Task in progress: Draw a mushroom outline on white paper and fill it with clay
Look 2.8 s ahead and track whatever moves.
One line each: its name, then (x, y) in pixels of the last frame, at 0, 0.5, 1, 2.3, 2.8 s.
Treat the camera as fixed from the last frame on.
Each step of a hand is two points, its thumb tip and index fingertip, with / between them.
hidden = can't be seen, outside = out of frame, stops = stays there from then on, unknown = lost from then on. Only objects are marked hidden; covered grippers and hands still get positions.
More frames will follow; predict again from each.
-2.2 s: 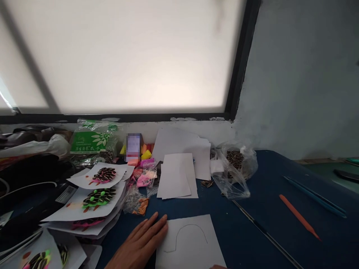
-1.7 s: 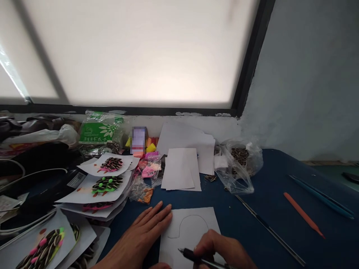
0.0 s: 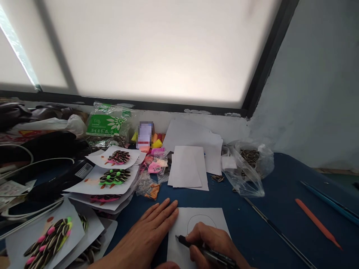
black pen: (208, 252) (208, 253) (212, 254) (226, 253) (235, 253)
right hand: (189, 245)/(190, 248) (192, 246)/(192, 251) (193, 248)/(195, 254) (206, 246)/(210, 254) (216, 244)/(220, 256)

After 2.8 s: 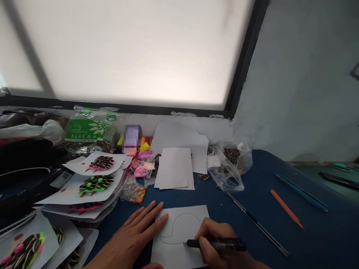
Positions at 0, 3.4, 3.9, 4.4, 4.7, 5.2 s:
black pen: (215, 244) (230, 232) (211, 225) (212, 217) (209, 227) (211, 225)
white paper with outline drawing: (182, 235) hidden (180, 226) stops
right hand: (198, 238)/(201, 249) (215, 218)/(201, 220) (191, 224)/(196, 239) (191, 214)/(192, 228) (185, 232)/(192, 233) (187, 225)/(190, 231)

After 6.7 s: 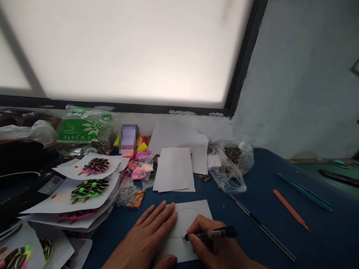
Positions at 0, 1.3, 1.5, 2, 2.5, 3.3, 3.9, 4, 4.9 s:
black pen: (210, 235) (210, 235) (210, 234) (210, 233) (211, 233) (209, 229) (214, 223) (217, 221) (216, 226)
left hand: (176, 259)/(184, 214) (175, 258)/(183, 213) (174, 259)/(183, 213) (174, 259)/(183, 213) (174, 259)/(183, 213) (174, 258)/(183, 213) (174, 257)/(183, 214) (170, 253)/(180, 214) (170, 249)/(180, 211)
right hand: (187, 236)/(189, 242) (188, 239)/(192, 248) (189, 238)/(193, 248) (189, 236)/(192, 245) (189, 237)/(194, 246) (189, 232)/(193, 243) (191, 221)/(195, 234) (194, 215)/(198, 230) (195, 226)/(198, 236)

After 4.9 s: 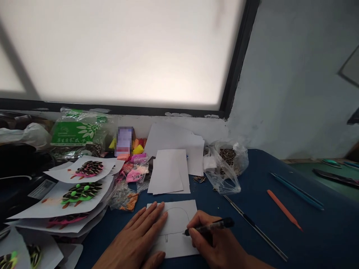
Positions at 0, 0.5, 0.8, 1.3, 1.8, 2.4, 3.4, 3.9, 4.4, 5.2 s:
black pen: (209, 227) (208, 228) (207, 227) (208, 228) (208, 228) (208, 228) (208, 227) (208, 226) (207, 224) (216, 227)
left hand: (163, 252)/(173, 213) (163, 249)/(175, 217) (162, 252)/(174, 220) (163, 251)/(175, 218) (163, 251)/(176, 218) (164, 252)/(176, 217) (163, 252)/(175, 217) (165, 253)/(175, 218) (165, 254)/(175, 219) (162, 252)/(170, 212)
right hand: (188, 228)/(191, 238) (188, 229)/(189, 239) (187, 229)/(188, 237) (186, 230)/(190, 239) (186, 231)/(192, 240) (186, 233)/(191, 242) (187, 232)/(191, 240) (188, 229)/(192, 239) (187, 225)/(191, 235) (199, 210)/(188, 202)

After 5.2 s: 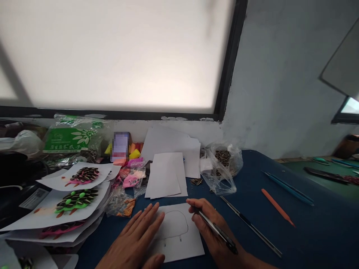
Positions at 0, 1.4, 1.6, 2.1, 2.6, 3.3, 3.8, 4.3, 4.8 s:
black pen: (213, 227) (234, 245) (225, 223) (214, 219) (211, 219) (212, 220) (212, 220) (218, 221) (209, 231)
left hand: (161, 257)/(168, 215) (150, 238)/(160, 212) (156, 248)/(166, 217) (159, 254)/(175, 227) unknown
right hand: (196, 212)/(185, 204) (212, 229)/(199, 221) (203, 222)/(204, 229) (196, 218)/(200, 231) (195, 218)/(198, 228) (196, 221)/(199, 232) (195, 220)/(201, 233) (200, 215)/(193, 216) (199, 226)/(188, 210)

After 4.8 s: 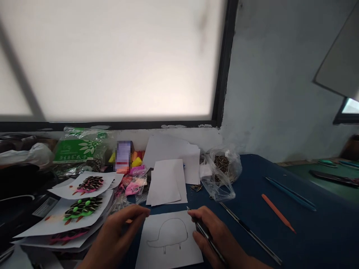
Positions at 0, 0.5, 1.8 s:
black pen: (206, 237) (207, 239) (190, 228)
left hand: (145, 214)/(152, 216) (156, 221)/(160, 216) (159, 229)/(163, 221)
right hand: (196, 232)/(186, 216) (197, 233)/(185, 215) (170, 229)/(175, 236)

